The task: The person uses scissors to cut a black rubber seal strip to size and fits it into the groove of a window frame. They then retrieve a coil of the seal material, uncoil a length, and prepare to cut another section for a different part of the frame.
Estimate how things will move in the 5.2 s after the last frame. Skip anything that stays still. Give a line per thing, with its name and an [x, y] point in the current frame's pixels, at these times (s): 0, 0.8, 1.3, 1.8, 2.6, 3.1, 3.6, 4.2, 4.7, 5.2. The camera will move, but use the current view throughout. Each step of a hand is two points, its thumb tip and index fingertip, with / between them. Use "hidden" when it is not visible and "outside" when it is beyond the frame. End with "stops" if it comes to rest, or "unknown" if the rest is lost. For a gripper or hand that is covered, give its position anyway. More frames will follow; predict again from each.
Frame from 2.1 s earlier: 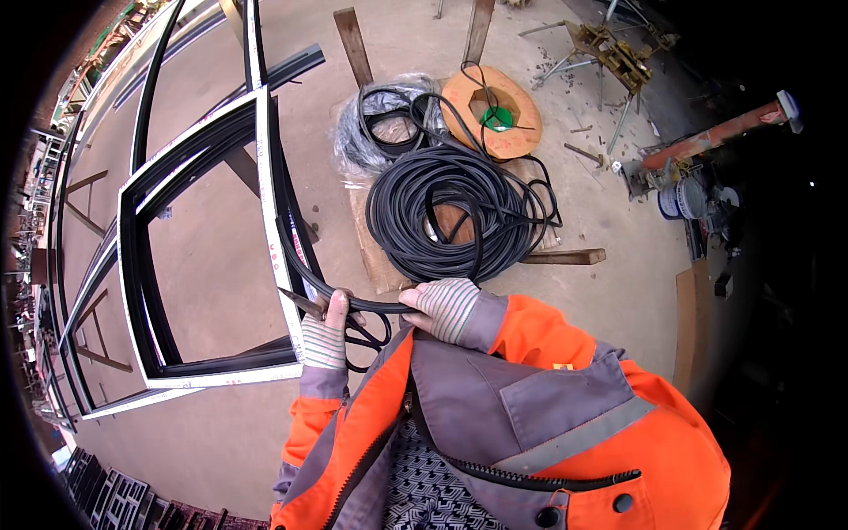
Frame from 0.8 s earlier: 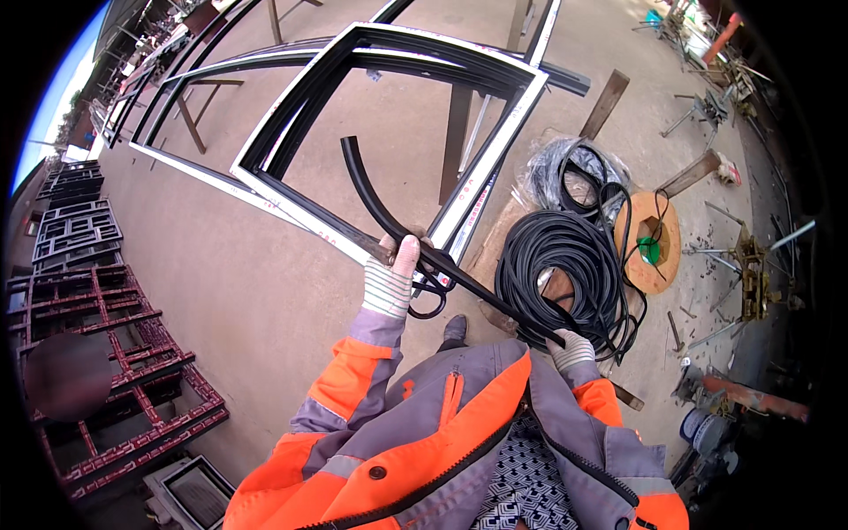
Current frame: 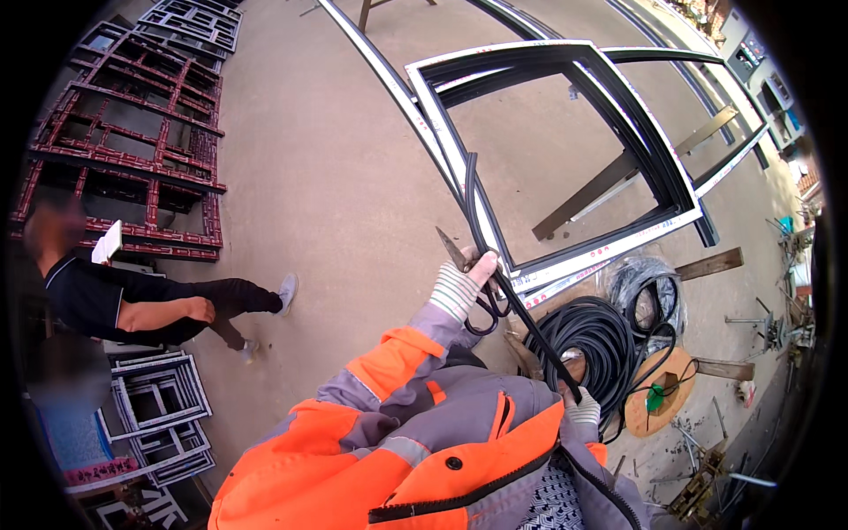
black-handled scissors: [476, 281] [423, 195] [380, 158] [353, 166] [412, 126] [402, 115] [395, 112] [403, 117] [404, 119] [412, 111]
cut black rubber seal strip: [537, 334] [561, 321] [560, 324] [552, 332] [508, 288] [466, 272] [467, 271] [476, 276] [460, 271] [467, 300]
left hand: [493, 255]/[496, 259] [428, 156]/[438, 163] [380, 122]/[392, 128] [358, 131]/[369, 138] [425, 96]/[428, 103] [418, 91]/[418, 99] [411, 85]/[412, 95] [420, 90]/[419, 98] [420, 91]/[419, 101] [439, 83]/[435, 95]
right hand: [567, 391]/[569, 392] [603, 433]/[610, 432] [612, 457]/[619, 460] [629, 466]/[634, 470] [703, 296]/[712, 290] [661, 231]/[667, 213] [657, 234]/[662, 228] [658, 250]/[662, 238] [652, 285]/[663, 282] [572, 399]/[572, 406]

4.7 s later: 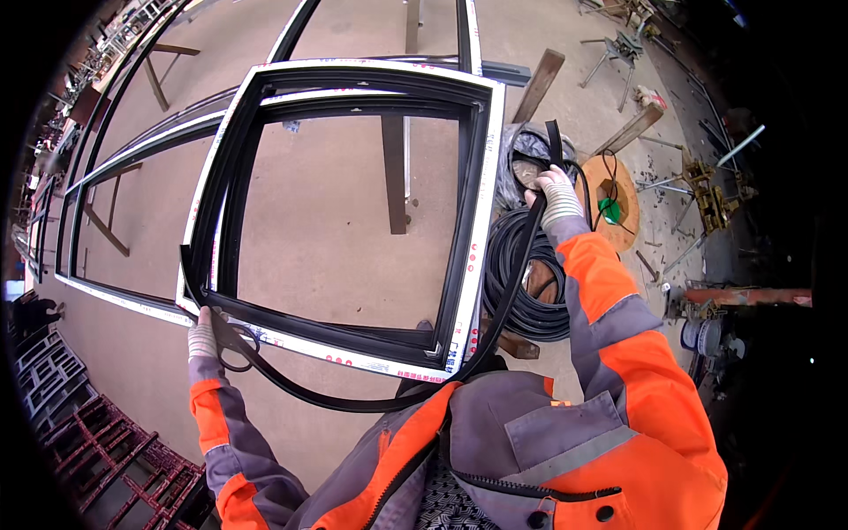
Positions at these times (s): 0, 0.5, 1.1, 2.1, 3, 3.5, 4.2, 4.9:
black-handled scissors: [228, 338] [226, 351] [289, 337] [369, 302] [462, 303] [487, 316] [440, 291] [441, 211]
cut black rubber seal strip: [404, 401] [441, 399] [513, 397] [566, 370] [564, 350] [561, 326] [642, 297] [715, 318]
left hand: [206, 306]/[216, 309] [207, 310]/[217, 312] [273, 283]/[279, 281] [372, 247]/[362, 247] [472, 256]/[470, 268] [497, 269]/[494, 287] [425, 244]/[433, 250] [430, 173]/[435, 186]
right hand: [532, 195]/[537, 183] [568, 312]/[574, 313] [554, 351]/[553, 344] [579, 350]/[580, 343] [560, 354]/[563, 348] [573, 343]/[577, 333] [657, 299]/[657, 294] [733, 259]/[736, 257]

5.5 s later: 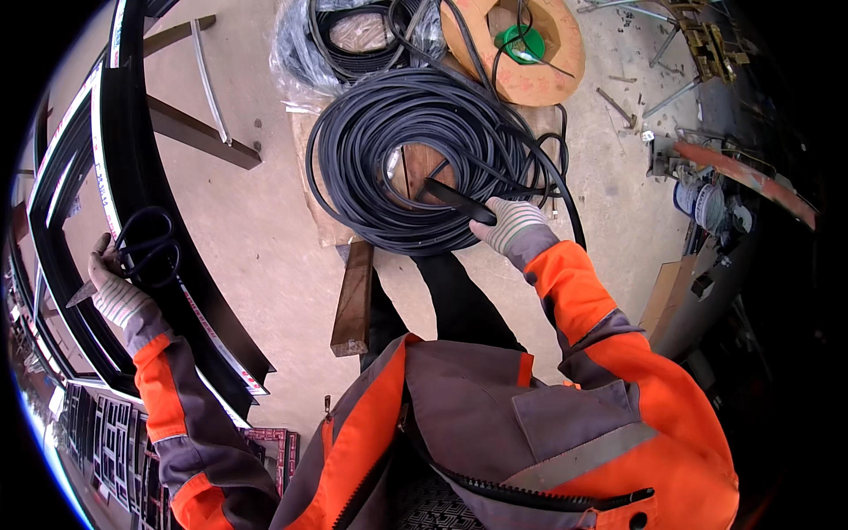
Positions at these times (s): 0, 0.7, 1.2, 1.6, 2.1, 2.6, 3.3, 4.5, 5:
black-handled scissors: [132, 258] [133, 267] [127, 273] [125, 284] [123, 283] [121, 281] [125, 287] [139, 310] [138, 346]
cut black rubber seal strip: [572, 219] [528, 224] [516, 210] [450, 222] stops
left hand: [93, 254]/[105, 233] [90, 266]/[110, 255] [93, 271]/[100, 253] [88, 281]/[94, 264] [88, 292]/[92, 276] [87, 292]/[91, 277] [82, 290]/[85, 279] [91, 305]/[95, 290] [90, 339]/[88, 329]
right hand: [475, 226]/[492, 213] [436, 239]/[449, 225] [403, 216]/[409, 189] [387, 247]/[390, 233] [391, 231]/[394, 226] [387, 237]/[389, 236] [384, 234]/[390, 229] [355, 74]/[360, 71] [348, 77]/[358, 72]

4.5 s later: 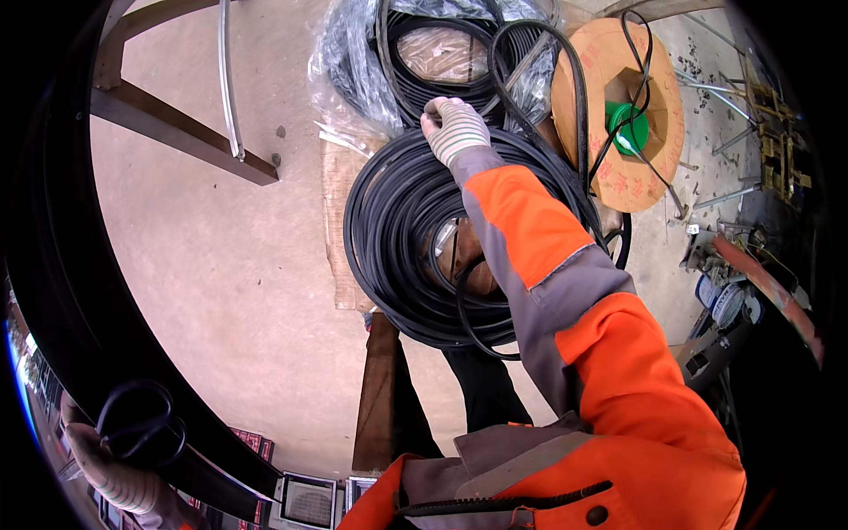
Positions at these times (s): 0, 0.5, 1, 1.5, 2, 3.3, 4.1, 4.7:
black-handled scissors: [130, 431] [132, 452] [140, 452] [139, 450] [140, 449] [142, 438] [143, 423] [142, 428]
left hand: [74, 431]/[73, 403] [81, 451]/[73, 429] [78, 444]/[72, 420] [74, 442]/[69, 414] [72, 441]/[69, 412] [72, 436]/[74, 400] [70, 430]/[78, 389] [71, 426]/[79, 387]
right hand: [426, 117]/[432, 112] [412, 115]/[425, 108] [394, 130]/[405, 120] [382, 137]/[397, 116] [394, 117]/[394, 107] [423, 83]/[433, 77] [422, 84]/[427, 76] [424, 74]/[433, 77]

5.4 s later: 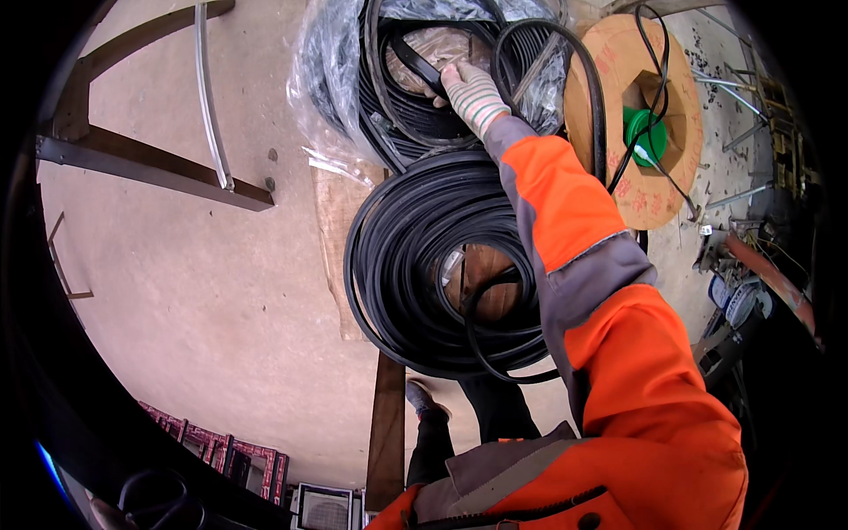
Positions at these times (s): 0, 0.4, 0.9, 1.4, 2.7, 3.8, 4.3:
black-handled scissors: [156, 503] [153, 506] [150, 495] [137, 461] [143, 474] [158, 497] [157, 491]
black seal strip of the plastic-wrapped coil: [427, 72] [420, 90] [445, 95] [519, 354] [400, 51] [362, 135] [417, 105]
left hand: [97, 510]/[94, 471] [95, 506]/[89, 469] [94, 495]/[88, 459] [98, 463]/[81, 433] [98, 479]/[88, 443] [97, 502]/[99, 475] [97, 502]/[107, 480]
right hand: [444, 67]/[437, 77] [430, 80]/[422, 82] [463, 113]/[440, 134] [653, 300]/[619, 327] [401, 71]/[403, 72] [379, 174]/[388, 146] [436, 116]/[446, 100]

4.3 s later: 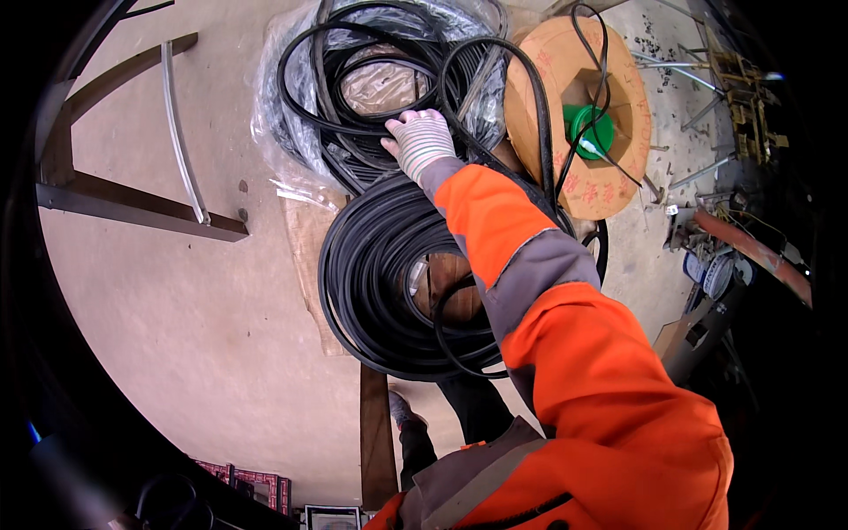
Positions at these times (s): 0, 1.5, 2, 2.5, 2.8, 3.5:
black-handled scissors: [170, 506] [169, 502] [163, 505] [158, 500] stops
dusty curled rubber strip offcut: [474, 41] [511, 159] [509, 251] [480, 294] [480, 302] [473, 269]
black seal strip of the plastic-wrapped coil: [371, 130] [376, 103] stops
left hand: [115, 521]/[122, 501] [115, 515]/[114, 485] [111, 512]/[113, 482] [109, 512]/[96, 479] stops
right hand: [387, 140]/[396, 124] [508, 167]/[491, 154] [515, 257]/[510, 260] [504, 286]/[506, 279] [509, 302]/[506, 296] [490, 249]/[487, 244]

